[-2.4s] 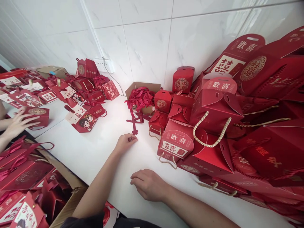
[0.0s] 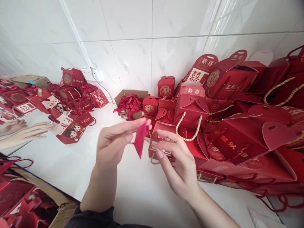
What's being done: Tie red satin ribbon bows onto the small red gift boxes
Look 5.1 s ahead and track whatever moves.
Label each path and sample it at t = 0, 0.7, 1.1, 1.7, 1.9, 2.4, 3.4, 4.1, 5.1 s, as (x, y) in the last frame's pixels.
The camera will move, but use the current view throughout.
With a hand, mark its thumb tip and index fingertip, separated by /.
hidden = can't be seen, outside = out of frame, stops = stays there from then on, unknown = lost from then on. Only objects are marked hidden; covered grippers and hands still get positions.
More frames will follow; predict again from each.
red satin ribbon: (141, 136) (173, 149) (250, 179) outside outside (295, 192) (188, 186) (190, 187) (186, 186)
small red gift box with red cord handles: (245, 137) (245, 137) (245, 137) (245, 137) (244, 135) (149, 142) (144, 172) stops
left hand: (134, 133)/(142, 121) (175, 155)/(175, 146) (172, 197)/(171, 200) (251, 121)/(241, 111) (242, 110)/(223, 118) (125, 126)/(115, 144) (139, 171)/(145, 169) (142, 172)/(150, 169) (137, 165)/(143, 164)
right hand: (160, 154)/(152, 148) (184, 138)/(182, 129) unknown

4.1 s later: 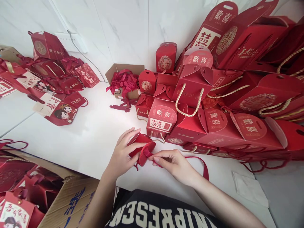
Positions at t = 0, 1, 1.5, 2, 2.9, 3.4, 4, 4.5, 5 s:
red satin ribbon: (185, 158) (182, 157) (153, 157) (148, 152) (140, 146) (149, 151) (146, 149) (148, 149) (150, 139)
small red gift box with red cord handles: (141, 149) (141, 149) (140, 149) (139, 151) (140, 149) (141, 152) (145, 153) (140, 156) (147, 158)
left hand: (138, 149)/(147, 145) (133, 143)/(140, 141) (133, 144)/(135, 137) (130, 143)/(131, 141) (97, 139)/(97, 141) (135, 144)/(128, 149) (134, 144)/(128, 153) (128, 149)/(127, 161) (145, 138)/(150, 129)
right hand: (153, 158)/(150, 164) (154, 153)/(149, 157) (148, 134)/(145, 135) (134, 143)/(134, 150) (160, 145)/(157, 146) (158, 142)/(154, 159) (152, 145)/(156, 153) (160, 142)/(166, 146) (155, 132)/(160, 134)

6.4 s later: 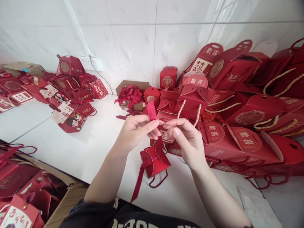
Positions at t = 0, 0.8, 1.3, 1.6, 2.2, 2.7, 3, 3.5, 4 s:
red satin ribbon: (154, 142) (160, 152) (162, 146) (162, 132) (162, 132) (163, 134) (162, 136) (162, 136) (148, 144)
left hand: (159, 124)/(163, 126) (141, 170)/(141, 180) (152, 137)/(158, 132) (168, 127)/(164, 104) (165, 133)/(163, 119) (157, 160)/(159, 157) (158, 161)/(161, 160) (157, 161)/(160, 161) (159, 161)/(154, 164)
right hand: (170, 131)/(166, 125) (178, 127)/(174, 122) (179, 122)/(172, 121) (173, 120)/(170, 135) (169, 119)/(169, 137) (167, 124)/(163, 140) (164, 128)/(161, 147) (167, 127)/(161, 137) (158, 141)/(153, 139)

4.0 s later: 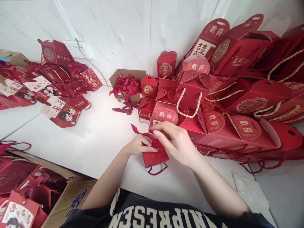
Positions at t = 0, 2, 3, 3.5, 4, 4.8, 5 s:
red satin ribbon: (145, 135) (128, 155) (145, 152) (153, 152) (157, 154) (161, 158) (162, 159)
right hand: (155, 132)/(150, 130) (138, 151)/(134, 149) (160, 160)/(162, 163) (159, 146)/(153, 146) (160, 146)/(157, 146) (164, 151)/(159, 152) (165, 151)/(159, 150)

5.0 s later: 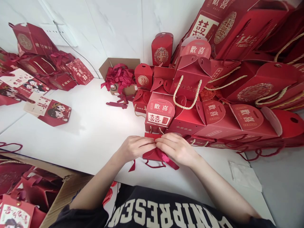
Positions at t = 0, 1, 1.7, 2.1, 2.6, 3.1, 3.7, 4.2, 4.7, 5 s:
red satin ribbon: (159, 154) (159, 153) (159, 153) (159, 152) (159, 152) (160, 152) (159, 152) (156, 151) (156, 147) (157, 148)
right hand: (161, 146)/(156, 146) (161, 145)/(156, 144) (161, 145)/(154, 143) (161, 145)/(156, 142) (160, 144)/(156, 142) (166, 141)/(159, 140) (163, 144)/(157, 142) (164, 142)/(158, 137) (184, 142)/(178, 138) (164, 145)/(161, 145)

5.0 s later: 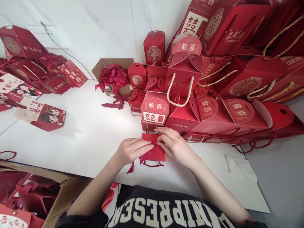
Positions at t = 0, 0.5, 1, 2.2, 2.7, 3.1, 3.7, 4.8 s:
red satin ribbon: (153, 147) (155, 144) (155, 145) (153, 144) (149, 147) (149, 150) (150, 150) (150, 153)
small red gift box with red cord handles: (153, 148) (153, 146) (153, 147) (153, 147) (149, 149) (152, 151) (155, 152) (153, 156)
left hand: (147, 147)/(152, 146) (148, 147)/(152, 145) (148, 146)/(153, 145) (146, 142)/(147, 137) (140, 142)/(137, 142) (142, 147)/(136, 154) (132, 147)/(137, 141) (140, 156)/(141, 158)
right hand: (160, 144)/(158, 143) (172, 148)/(171, 142) (164, 140)/(159, 141) (166, 141)/(170, 149) (165, 143)/(171, 153) (164, 141)/(168, 153) (166, 144)/(171, 151) (165, 147)/(169, 152)

